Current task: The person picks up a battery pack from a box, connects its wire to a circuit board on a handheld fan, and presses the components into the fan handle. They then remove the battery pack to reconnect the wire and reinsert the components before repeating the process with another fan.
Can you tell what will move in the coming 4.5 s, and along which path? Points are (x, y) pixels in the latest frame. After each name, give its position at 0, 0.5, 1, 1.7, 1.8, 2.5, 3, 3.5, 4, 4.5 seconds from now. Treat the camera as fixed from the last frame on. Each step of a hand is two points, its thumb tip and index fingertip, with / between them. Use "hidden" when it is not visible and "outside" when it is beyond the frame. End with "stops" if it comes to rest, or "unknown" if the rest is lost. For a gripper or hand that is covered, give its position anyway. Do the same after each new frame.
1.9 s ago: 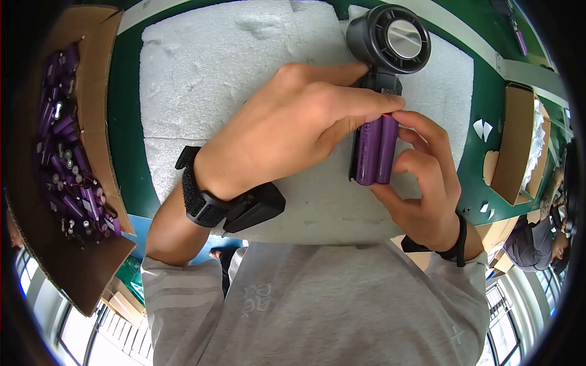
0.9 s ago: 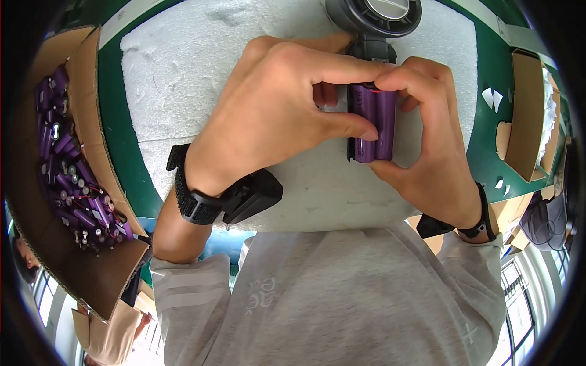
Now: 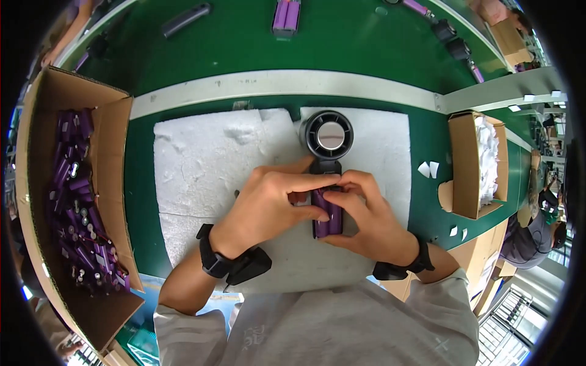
black handheld fan: (327, 167) (334, 150) (446, 27) (470, 43) stops
purple battery pack: (328, 212) (329, 195) (426, 24) (454, 30) stops
black handheld fan: hidden hidden hidden hidden hidden (367, 163) (344, 177) (341, 181) stops
purple battery pack with wire: hidden hidden hidden hidden hidden hidden hidden (81, 141) (287, 209) (183, 169)
left hand: (321, 215)/(339, 177) (320, 203)/(340, 162) (320, 188)/(335, 156) (328, 176)/(336, 158) (338, 176)/(348, 159) (85, 138)/(67, 134) (77, 151)/(72, 135) (94, 144)/(76, 123) (289, 220)/(291, 182) (195, 164)/(165, 147)
right hand: (327, 237)/(326, 198) (328, 222)/(335, 182) (411, 26)/(430, 13) outside outside (396, 189)/(378, 177) (343, 232)/(330, 225) (370, 197)/(367, 186) (366, 203)/(353, 195) (373, 191)/(362, 186)

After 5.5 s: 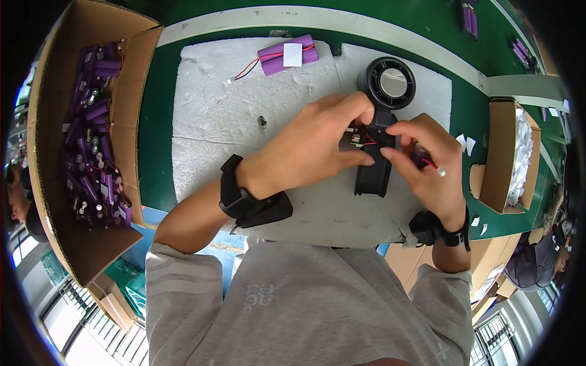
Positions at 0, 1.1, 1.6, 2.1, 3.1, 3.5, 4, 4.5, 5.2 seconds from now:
purple battery pack with wire: (422, 157) (398, 169) (397, 172) (412, 170) (411, 162) (418, 162) (415, 164) (419, 158) (425, 150)
left hand: (363, 155)/(370, 126) (338, 141)/(362, 141) (360, 159)/(375, 144) (356, 157)/(393, 119) (362, 153)/(392, 114) (364, 147)/(389, 111) (363, 147)/(388, 111) (362, 147)/(390, 110) (363, 151)/(391, 137)
right hand: (388, 148)/(392, 138) (378, 155)/(376, 149) (377, 159)/(374, 152) (377, 165)/(375, 152) (387, 145)/(387, 133) (389, 146)/(391, 132) (387, 146)/(387, 130) (384, 148)/(385, 129) (396, 143)/(404, 132)

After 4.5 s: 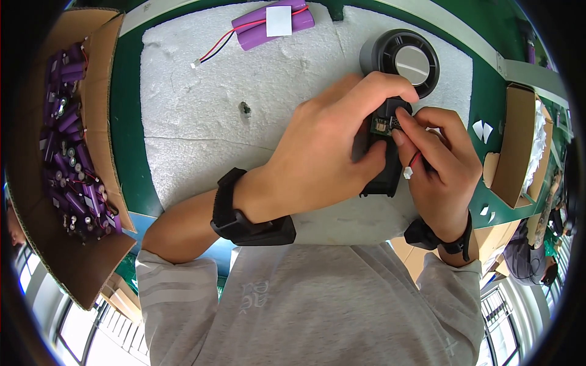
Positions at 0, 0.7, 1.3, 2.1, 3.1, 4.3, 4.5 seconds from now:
black handheld fan: (394, 112) (395, 114) (381, 109) (384, 115) (389, 126) stops
purple battery pack with wire: (437, 152) (444, 141) (439, 141) (440, 142) (442, 144) (447, 147) (446, 148)
left hand: (370, 135)/(407, 94) (370, 139)/(407, 125) (370, 130)/(390, 112) (371, 143)/(398, 124) (369, 152)/(399, 145) (372, 154)/(398, 151) (372, 154)/(399, 153)
right hand: (395, 136)/(399, 115) (410, 131)/(420, 118) (404, 132)/(407, 114) (405, 142)/(407, 124) (403, 159)/(419, 137) (405, 163)/(428, 146) (405, 161)/(428, 147)

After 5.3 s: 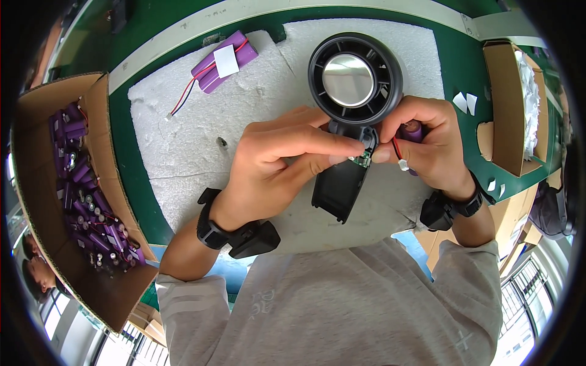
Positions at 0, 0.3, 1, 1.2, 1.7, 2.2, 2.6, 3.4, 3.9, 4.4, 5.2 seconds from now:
black handheld fan: (352, 130) (350, 130) (330, 110) (332, 106) (339, 109) (338, 101) (338, 108) (340, 107) (332, 107) (352, 117) (336, 114)
purple battery pack with wire: (411, 134) (410, 134) (411, 136) (412, 137) (409, 144) hidden hidden hidden (385, 132) (404, 127) (404, 127)
left hand: (339, 157)/(360, 146) (340, 156)/(361, 143) (326, 129)/(342, 111) (328, 133)/(343, 109) (328, 138)/(349, 110) (346, 129)/(347, 102) (345, 131)/(350, 108) (344, 119)/(347, 109) (338, 122)/(339, 108) (350, 150)/(354, 133) (341, 133)/(342, 117)
right hand: (372, 156)/(379, 140) (370, 157)/(378, 141) (377, 134)/(363, 126) (378, 133)/(359, 123) (369, 130)/(359, 117) (371, 120)/(363, 108) (366, 135)/(363, 129) (364, 127)/(363, 122) (369, 119)/(372, 97) unknown

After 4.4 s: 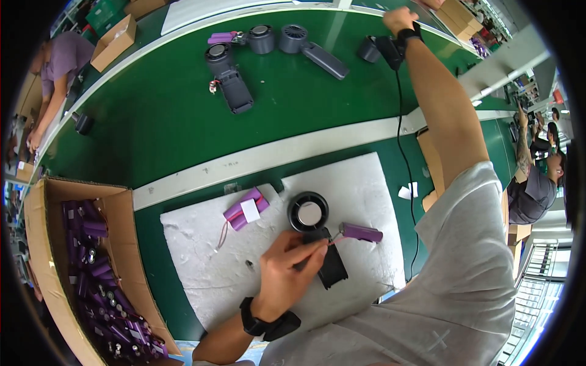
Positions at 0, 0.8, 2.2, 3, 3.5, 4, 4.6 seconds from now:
black handheld fan: (317, 236) (306, 238) (302, 234) (302, 236) (304, 232) stops
purple battery pack with wire: (362, 233) (362, 233) (362, 233) (345, 242) (349, 254) (348, 254) hidden
black handheld fan: (229, 78) (229, 78) (361, 141) (385, 167) stops
left hand: (321, 257)/(321, 246) (312, 249)/(311, 238) (309, 240)/(308, 231) (309, 247)/(305, 237) (301, 254)/(311, 236) (300, 254)/(314, 235) (305, 249)/(313, 234)
right hand: (394, 10)/(400, 5) outside (380, 172)/(391, 169) (329, 232)/(325, 225) (332, 251)/(334, 247) (319, 260)/(325, 255) (321, 257)/(320, 248)

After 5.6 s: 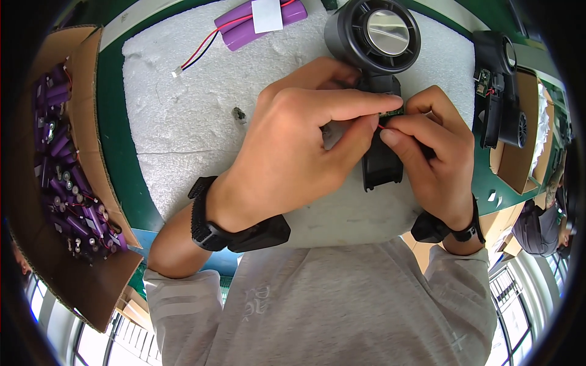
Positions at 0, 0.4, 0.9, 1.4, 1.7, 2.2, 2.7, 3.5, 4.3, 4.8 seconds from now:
purple battery pack with wire: hidden hidden hidden hidden (421, 145) (423, 137) (414, 146) (419, 133) (420, 133) (411, 129)
left hand: (358, 117)/(391, 98) (349, 124)/(392, 100) (352, 123)/(396, 99) (352, 118)/(393, 98) (351, 124)/(395, 106) (352, 126)/(395, 108) (350, 121)/(391, 105) (350, 115)/(391, 97) (357, 110)/(394, 93) (355, 115)/(387, 94)
right hand: (383, 133)/(391, 127) (385, 129)/(391, 126) (389, 135)/(393, 131) (384, 128)/(391, 125) (393, 122)/(397, 99) (388, 124)/(395, 90) (389, 126)/(395, 89) (435, 147)/(441, 132) (436, 139)/(442, 131) (424, 142)/(431, 138)

